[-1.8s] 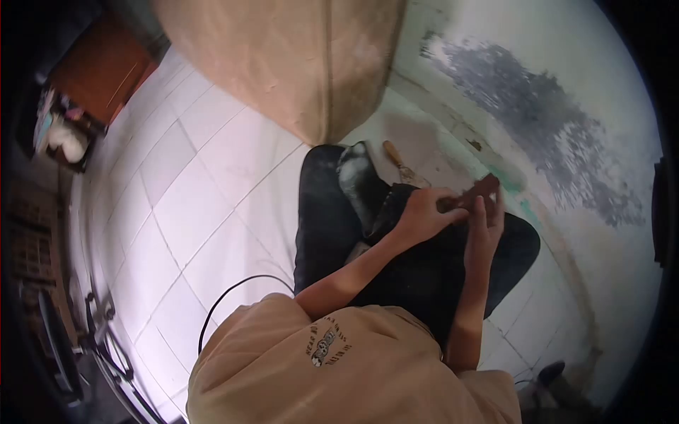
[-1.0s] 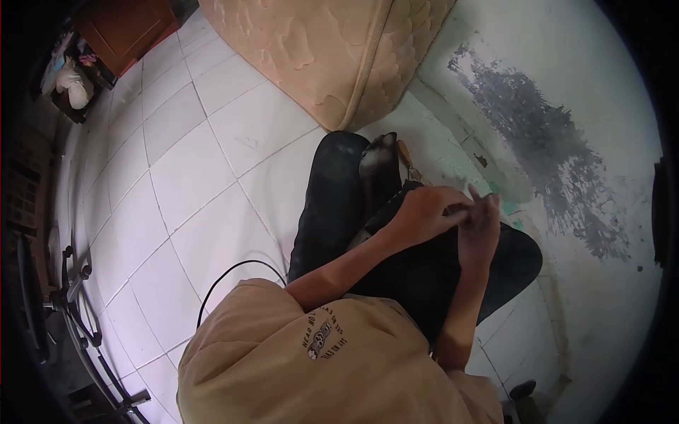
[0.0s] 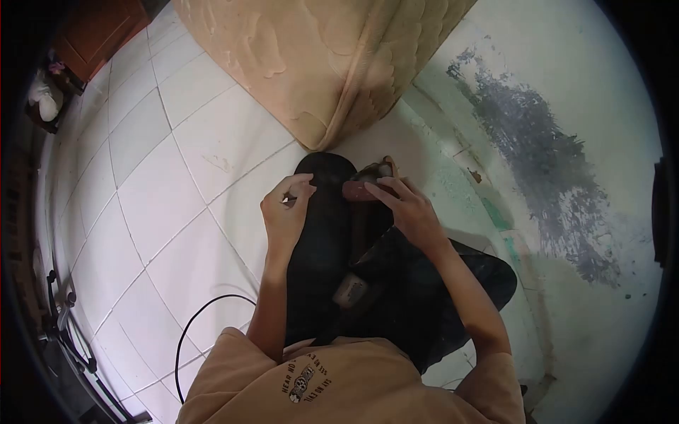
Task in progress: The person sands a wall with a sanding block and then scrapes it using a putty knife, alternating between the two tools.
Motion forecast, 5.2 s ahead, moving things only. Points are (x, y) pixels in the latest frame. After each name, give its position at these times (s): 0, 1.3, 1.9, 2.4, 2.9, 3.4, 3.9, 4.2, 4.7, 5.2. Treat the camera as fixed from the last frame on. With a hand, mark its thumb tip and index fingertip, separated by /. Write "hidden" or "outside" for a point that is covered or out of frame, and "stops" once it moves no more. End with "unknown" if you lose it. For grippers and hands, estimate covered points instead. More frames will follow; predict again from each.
reddish-brown sandpaper block: (367, 191) (390, 183) (393, 189) (405, 169) (427, 197) (414, 234) (412, 239) (408, 236) (414, 239) (432, 224)
left hand: (303, 181)/(309, 174) (335, 184)/(339, 174) (348, 177)/(352, 169) (331, 175)/(336, 166) (327, 174)/(329, 165) (352, 182)/(355, 174) (391, 252)/(381, 243) (381, 263)/(365, 257) (379, 265)/(364, 263) (378, 282)/(369, 276)
right hand: (402, 199)/(376, 181) (409, 185)/(406, 173) (416, 188)/(410, 178) (425, 173)/(420, 162) (451, 198)/(446, 188) (435, 226)/(431, 220) (438, 228)/(433, 223) (425, 232)/(423, 225) (432, 242)/(431, 234) (444, 231)/(442, 228)

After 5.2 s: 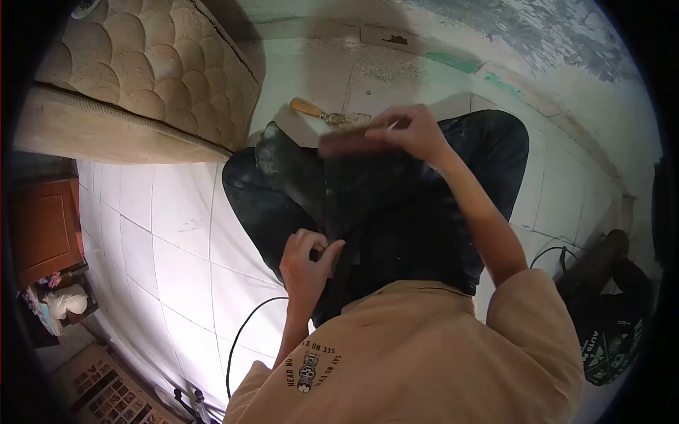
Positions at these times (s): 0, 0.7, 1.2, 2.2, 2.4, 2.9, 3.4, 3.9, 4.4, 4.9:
reddish-brown sandpaper block: (355, 142) (352, 147) (354, 176) (443, 145) (509, 114) (464, 128) (364, 177) (444, 89) (374, 128) (462, 60)
left hand: (339, 242)/(324, 246) (347, 260)/(340, 260) (349, 265)/(347, 261) (350, 260)/(343, 261) (330, 223)/(322, 224) (328, 110)/(316, 115) (328, 104)/(310, 106) stops
right hand: (373, 139)/(373, 136) (367, 132)/(365, 124) (364, 152)/(362, 147) (461, 132)/(471, 131) (525, 125)/(529, 131) (474, 149)/(477, 148) (380, 197)/(382, 192) (452, 101)/(453, 98) (415, 84)/(413, 75) (463, 62)/(472, 60)

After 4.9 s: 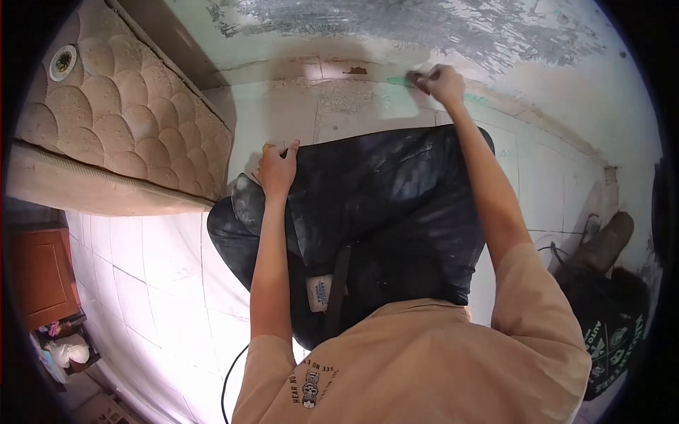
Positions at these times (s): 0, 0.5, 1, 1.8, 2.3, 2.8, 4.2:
reddish-brown sandpaper block: (419, 81) (359, 175) (427, 90) (350, 147) (372, 72) (403, 84) (390, 115)
left hand: (297, 143)/(286, 151) (298, 140)/(289, 148) (297, 141)/(288, 149) (297, 138)/(287, 148) (296, 141)/(288, 150) (307, 147)/(296, 153) (342, 118)/(356, 99)
right hand: (420, 83)/(429, 79) (381, 146)/(377, 139) (438, 91)/(445, 87) (377, 135)/(370, 131) (384, 82)/(382, 74) (432, 90)/(430, 96) (390, 124)/(382, 107)

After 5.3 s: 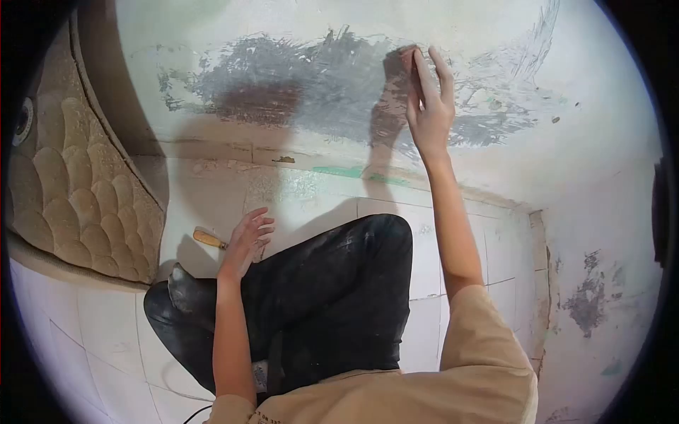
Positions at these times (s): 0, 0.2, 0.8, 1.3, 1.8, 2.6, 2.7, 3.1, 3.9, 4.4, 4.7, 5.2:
reddish-brown sandpaper block: (412, 66) (398, 63) (411, 69) (384, 104) (397, 71) (396, 121) (395, 120) (402, 109) (393, 115) (400, 126) (424, 68) (415, 94)
left hand: (259, 218)/(267, 211) (259, 217)/(268, 211) (263, 213)/(269, 209) (259, 211)/(267, 209) (257, 212)/(265, 209) (254, 211)/(263, 208) (254, 212)/(263, 208) (247, 210)/(257, 205) unknown
right hand: (416, 84)/(419, 54) (399, 84)/(399, 58) (407, 76)/(419, 56) (393, 119)/(386, 98) (400, 90)/(396, 66) (394, 132)/(381, 110) (399, 134)/(386, 110) (398, 116)/(384, 97) (406, 130)/(388, 108) (395, 138)/(380, 116) (418, 85)/(402, 56) (419, 111)/(403, 82)

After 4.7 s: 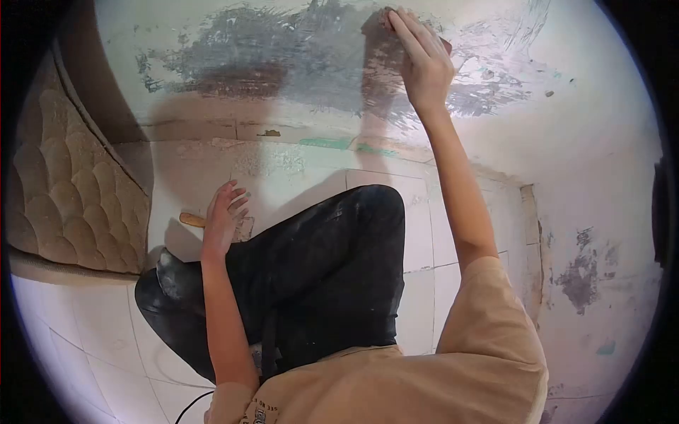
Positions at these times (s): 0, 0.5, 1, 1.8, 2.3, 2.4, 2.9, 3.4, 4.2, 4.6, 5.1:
reddish-brown sandpaper block: (415, 33) (405, 59) (373, 94) (388, 120) (410, 56) (408, 51) (384, 63) (388, 66) (386, 65) (401, 69) (368, 61)
left hand: (225, 187)/(236, 182) (226, 186)/(235, 184) (224, 186)/(235, 183) (226, 187)/(235, 183) (230, 182)/(236, 183) (230, 182)/(235, 184) (231, 182)/(236, 184) (227, 179)/(231, 180) (240, 181)/(243, 183) (233, 182)/(238, 184) (244, 184)/(252, 186)
right hand: (409, 50)/(391, 20) (410, 77)/(392, 47) (380, 109)/(372, 88) (403, 101)/(377, 90) (408, 53)/(434, 42) (402, 47)/(427, 37) (377, 66)/(388, 48) (386, 70)/(394, 49) (382, 72)/(387, 54) (385, 69)/(394, 51) (369, 76)/(372, 56)

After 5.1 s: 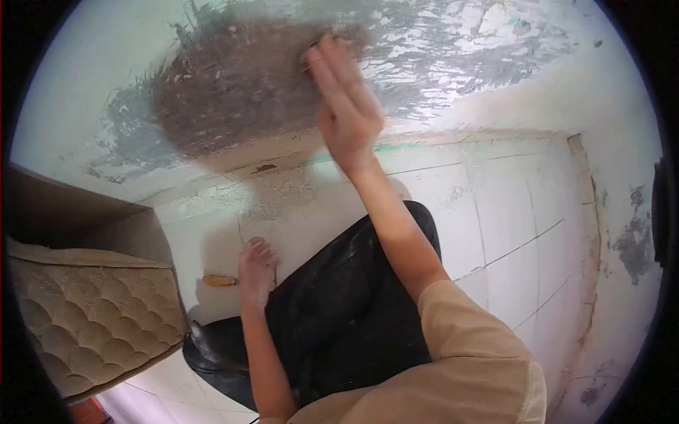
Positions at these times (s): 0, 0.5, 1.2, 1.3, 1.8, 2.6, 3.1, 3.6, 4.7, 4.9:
reddish-brown sandpaper block: (320, 64) (396, 56) (400, 54) (325, 77) (276, 98) (470, 68) (353, 79) (350, 78) (355, 69) (309, 89)
left hand: (247, 244)/(257, 239) (232, 245)/(244, 239) (224, 250)/(244, 234) (230, 248)/(252, 232) (234, 246)/(258, 233) (228, 248)/(250, 233) (224, 248)/(246, 233) (227, 248)/(249, 235) (233, 249)/(254, 235) (237, 249)/(259, 234)
right hand: (336, 85)/(322, 55) (378, 52)/(404, 25) (380, 52)/(396, 21) (323, 70)/(311, 46) (298, 105)/(272, 82) (492, 56)/(498, 42) (341, 81)/(351, 53) (341, 78)/(348, 50) (348, 68)/(353, 36) (320, 86)/(309, 59)

